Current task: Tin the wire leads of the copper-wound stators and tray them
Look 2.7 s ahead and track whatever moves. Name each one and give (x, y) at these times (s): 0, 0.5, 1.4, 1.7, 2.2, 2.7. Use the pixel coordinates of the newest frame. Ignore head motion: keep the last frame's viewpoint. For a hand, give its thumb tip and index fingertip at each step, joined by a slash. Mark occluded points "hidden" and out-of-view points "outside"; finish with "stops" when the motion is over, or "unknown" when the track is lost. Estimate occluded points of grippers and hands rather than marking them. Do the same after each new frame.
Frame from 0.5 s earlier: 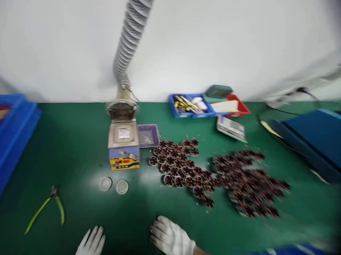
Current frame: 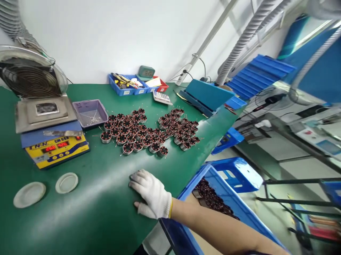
copper-wound stator: (163, 151) (163, 156) outside (95, 248) outside outside
right hand: (136, 209)/(129, 187) (159, 163)/(168, 152) outside (115, 241)/(111, 249) outside outside

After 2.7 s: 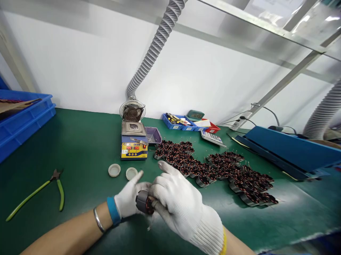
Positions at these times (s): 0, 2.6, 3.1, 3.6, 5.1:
copper-wound stator: (145, 203) hidden hidden (157, 225) outside

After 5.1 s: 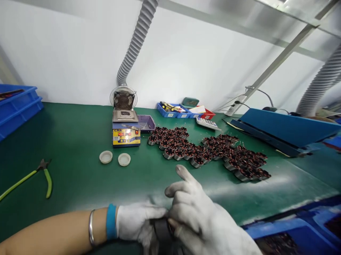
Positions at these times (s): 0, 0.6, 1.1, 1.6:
copper-wound stator: (166, 234) (143, 177) (148, 185) (161, 231)
left hand: (164, 198)/(162, 210) (153, 178)/(142, 169) (160, 191)/(147, 178) unknown
right hand: (176, 211)/(173, 221) (158, 188)/(157, 177) (163, 181)/(160, 184) (171, 207)/(175, 219)

